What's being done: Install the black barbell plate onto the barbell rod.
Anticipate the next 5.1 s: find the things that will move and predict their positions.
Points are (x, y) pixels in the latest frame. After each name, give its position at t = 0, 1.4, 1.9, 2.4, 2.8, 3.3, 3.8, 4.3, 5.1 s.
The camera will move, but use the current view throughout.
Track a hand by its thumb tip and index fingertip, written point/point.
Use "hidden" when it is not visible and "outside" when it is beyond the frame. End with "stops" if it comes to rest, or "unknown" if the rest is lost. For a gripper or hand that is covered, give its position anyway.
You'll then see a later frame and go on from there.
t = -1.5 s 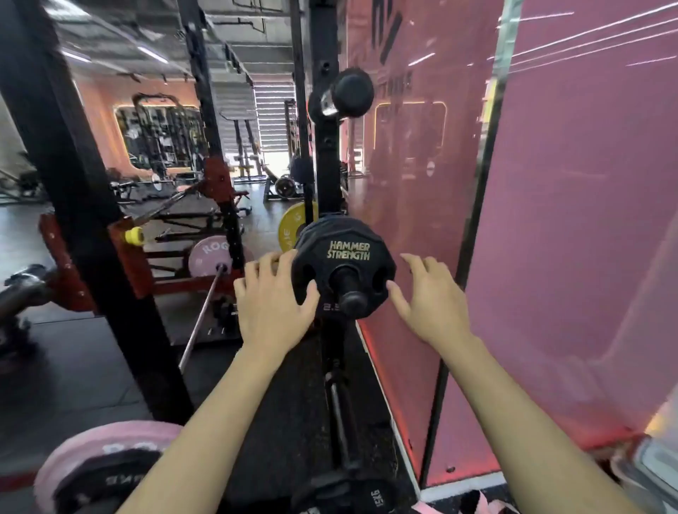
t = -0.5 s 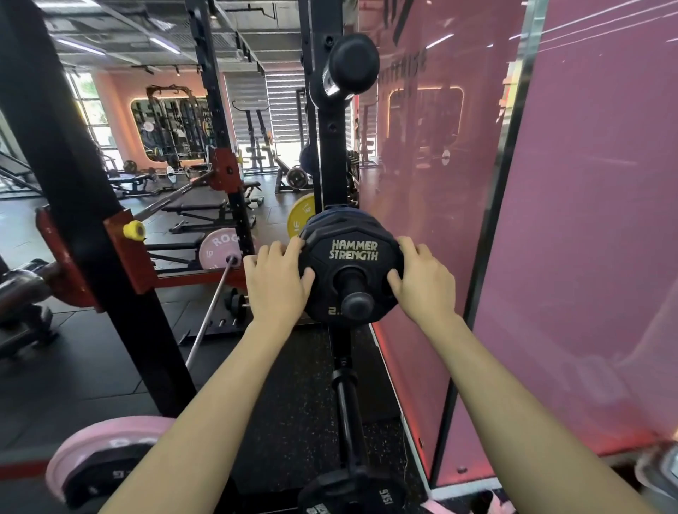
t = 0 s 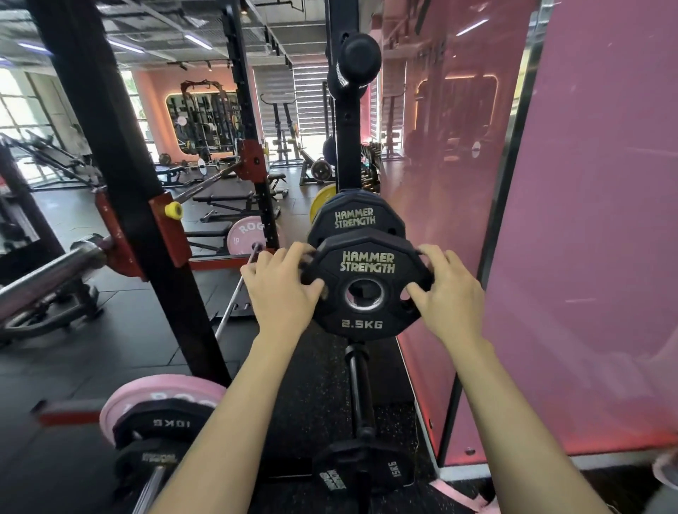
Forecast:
black 2.5 kg weight plate: (366, 286) outside outside outside outside outside (13, 303) (68, 272) (92, 256)
left hand: (314, 286)/(306, 259) outside outside outside outside outside outside (10, 265)/(0, 252) (43, 248)/(22, 237)
right hand: (411, 287)/(417, 254) outside outside outside outside outside outside/(38, 271) (49, 262)/(93, 243) (76, 244)/(115, 230)

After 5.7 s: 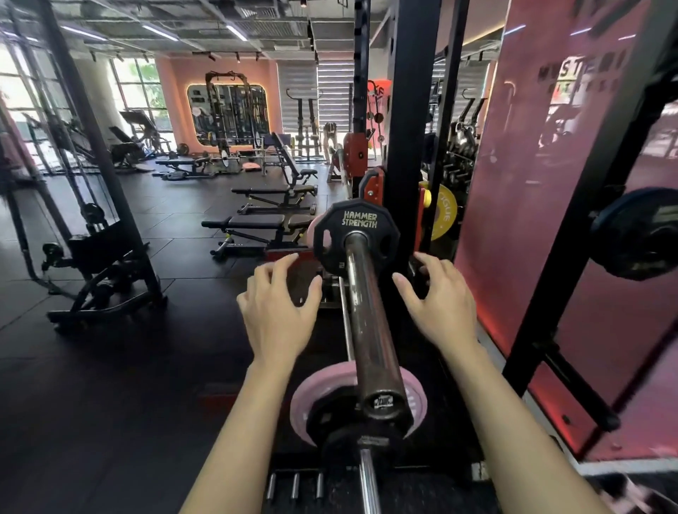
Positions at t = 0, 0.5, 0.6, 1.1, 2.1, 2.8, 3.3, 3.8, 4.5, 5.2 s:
black 2.5 kg weight plate: (644, 235) (644, 235) (644, 235) (644, 235) (644, 235) (644, 235) (644, 237) (653, 240) outside outside
left hand: (315, 279)/(293, 257) (353, 354)/(317, 316) (393, 369)/(352, 325) outside outside (668, 236)/(633, 221) (618, 240)/(605, 224) (627, 242)/(617, 229) outside/(677, 254) outside
right hand: (398, 275)/(419, 254) (450, 348)/(467, 308) (488, 365)/(503, 319) outside outside outside outside outside outside outside

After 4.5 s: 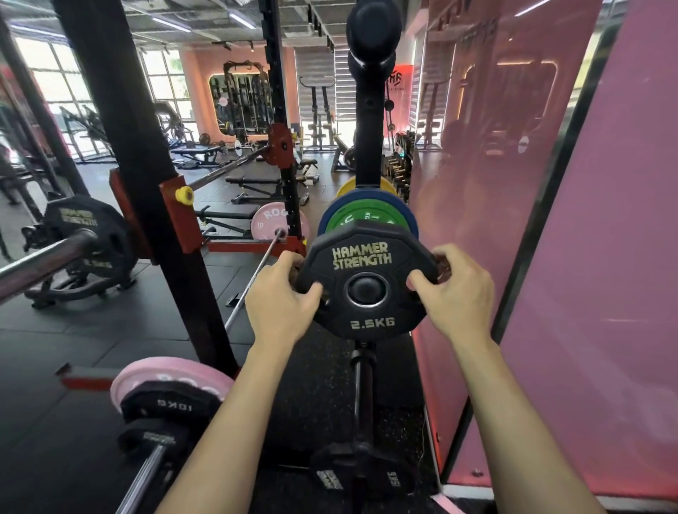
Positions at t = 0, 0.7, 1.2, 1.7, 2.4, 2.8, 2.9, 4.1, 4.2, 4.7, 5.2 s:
black 2.5 kg weight plate: (366, 282) (334, 382) outside outside outside outside outside outside outside outside outside
left hand: (316, 283)/(305, 267) (261, 368)/(253, 337) (150, 506)/(142, 453) outside outside outside outside outside outside outside outside
right hand: (415, 273)/(427, 264) (401, 408)/(411, 365) outside outside outside outside outside outside outside outside outside

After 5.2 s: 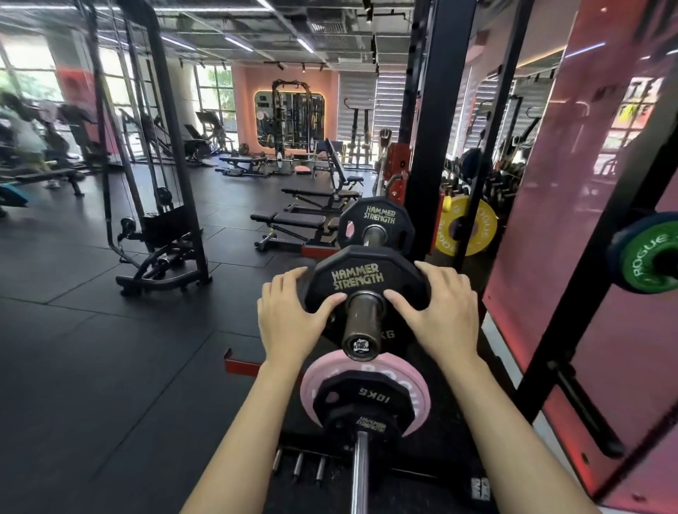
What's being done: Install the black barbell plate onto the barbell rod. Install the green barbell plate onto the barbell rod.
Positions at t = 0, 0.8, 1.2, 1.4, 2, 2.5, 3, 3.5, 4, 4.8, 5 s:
black 2.5 kg weight plate: (364, 300) (375, 247) (377, 235) stops
left hand: (344, 290)/(306, 269) (360, 235)/(331, 223) (365, 222)/(335, 212) (365, 222)/(335, 214) (356, 235)/(331, 227) (347, 248)/(325, 236) (427, 368)/(402, 331) outside outside outside outside
right hand: (390, 289)/(421, 264) (393, 239)/(419, 227) (394, 233)/(421, 222) (394, 233)/(420, 223) (390, 244)/(414, 235) (395, 263)/(423, 251) (513, 434)/(555, 411) outside outside outside outside

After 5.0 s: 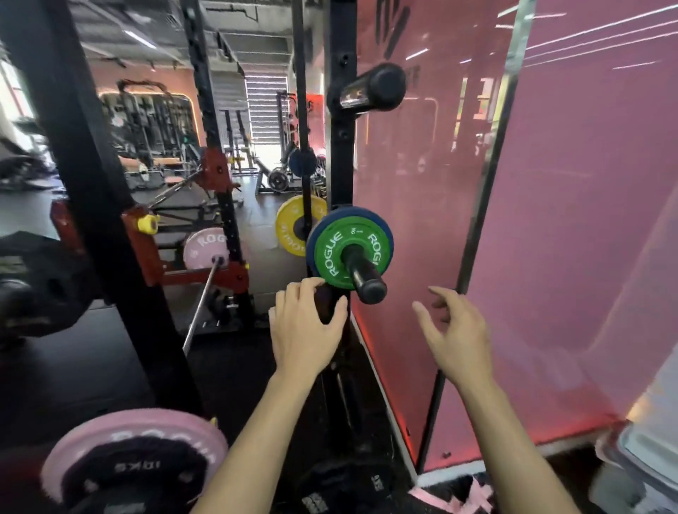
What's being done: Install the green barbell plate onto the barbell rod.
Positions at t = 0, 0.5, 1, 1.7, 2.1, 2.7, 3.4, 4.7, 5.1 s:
green Rogue weight plate: (352, 252) (352, 252) (352, 254) (354, 258) (356, 261) (379, 305) (245, 427) outside outside
left hand: (341, 296)/(320, 283) (332, 256)/(315, 243) (333, 253)/(315, 241) (334, 260)/(317, 241) (336, 263)/(318, 252) (348, 300)/(333, 289) (132, 460)/(115, 428) outside outside
right hand: (415, 303)/(427, 289) (389, 255)/(397, 245) (368, 245)/(386, 235) (384, 243)/(391, 242) (384, 251)/(390, 244) (422, 287)/(421, 287) (294, 419)/(305, 407) outside outside

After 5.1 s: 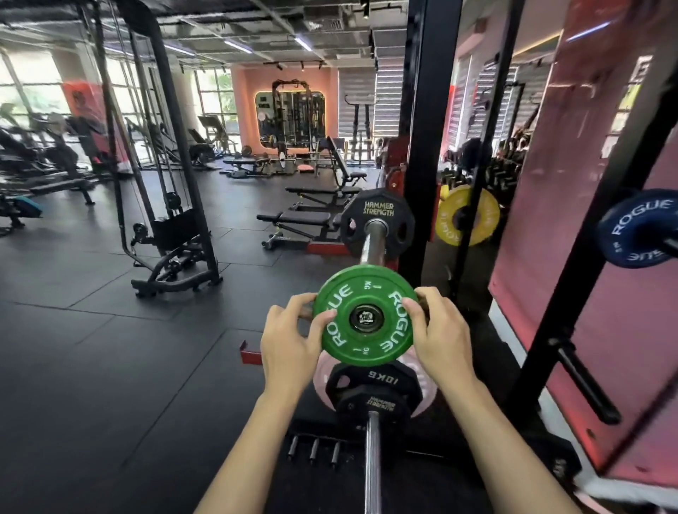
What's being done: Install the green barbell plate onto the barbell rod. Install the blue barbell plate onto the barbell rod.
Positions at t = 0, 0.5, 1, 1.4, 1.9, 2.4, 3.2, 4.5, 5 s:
green Rogue weight plate: (367, 316) (374, 305) (375, 272) (376, 245) (377, 234) stops
left hand: (333, 309)/(321, 296) (335, 296)/(325, 284) (346, 260)/(332, 255) (356, 230)/(342, 228) (359, 221)/(338, 220) (358, 237)/(334, 231) (347, 302)/(316, 286) outside outside
right hand: (406, 300)/(412, 300) (402, 292)/(414, 292) (401, 260)/(412, 264) (399, 234)/(411, 238) (398, 223)/(413, 229) (397, 239)/(411, 239) (409, 315)/(425, 303) outside outside

